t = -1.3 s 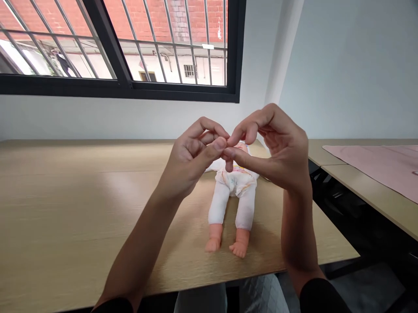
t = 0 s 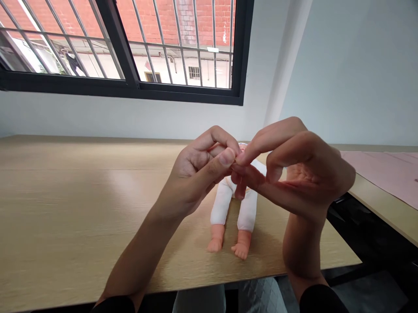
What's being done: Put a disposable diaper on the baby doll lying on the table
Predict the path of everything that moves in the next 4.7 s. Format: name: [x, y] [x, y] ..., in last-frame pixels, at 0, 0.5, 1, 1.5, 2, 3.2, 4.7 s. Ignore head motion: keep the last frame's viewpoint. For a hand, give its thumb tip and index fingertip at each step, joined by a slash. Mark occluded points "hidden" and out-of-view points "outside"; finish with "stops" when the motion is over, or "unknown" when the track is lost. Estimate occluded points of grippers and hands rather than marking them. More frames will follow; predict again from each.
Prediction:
left hand: [238, 151]/[237, 160] [235, 150]/[237, 158] [238, 153]/[233, 157] [240, 162]/[232, 163] [241, 157]/[236, 160] [234, 147]/[228, 145] [230, 148]/[223, 145]
right hand: [246, 168]/[272, 187] [246, 169]/[273, 189] [242, 171]/[281, 177] [246, 177]/[277, 176] [240, 174]/[266, 182] [239, 150]/[279, 153] [228, 149]/[268, 139]

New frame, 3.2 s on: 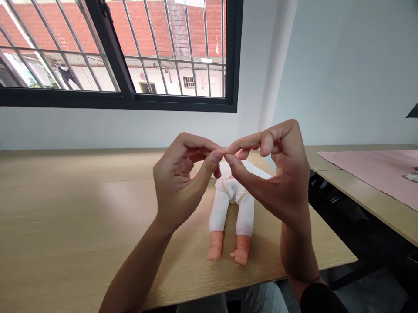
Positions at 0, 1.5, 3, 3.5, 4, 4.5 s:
left hand: [225, 155]/[220, 154] [221, 157]/[215, 154] [230, 160]/[225, 161] [231, 166]/[226, 165] [226, 161]/[221, 166] [225, 161]/[222, 166]
right hand: [230, 158]/[263, 159] [220, 158]/[255, 147] [232, 164]/[270, 158] [232, 172]/[271, 161] [227, 176]/[276, 157] [233, 171]/[274, 155]

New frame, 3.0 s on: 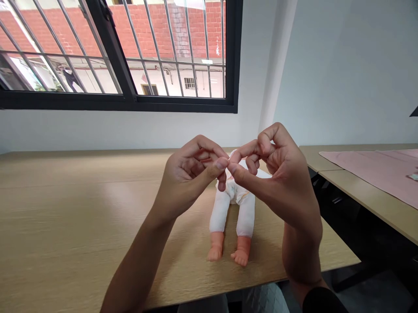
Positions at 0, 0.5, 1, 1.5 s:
right hand: [230, 166]/[268, 159] [230, 173]/[269, 162] [224, 178]/[274, 158] [230, 172]/[272, 156]

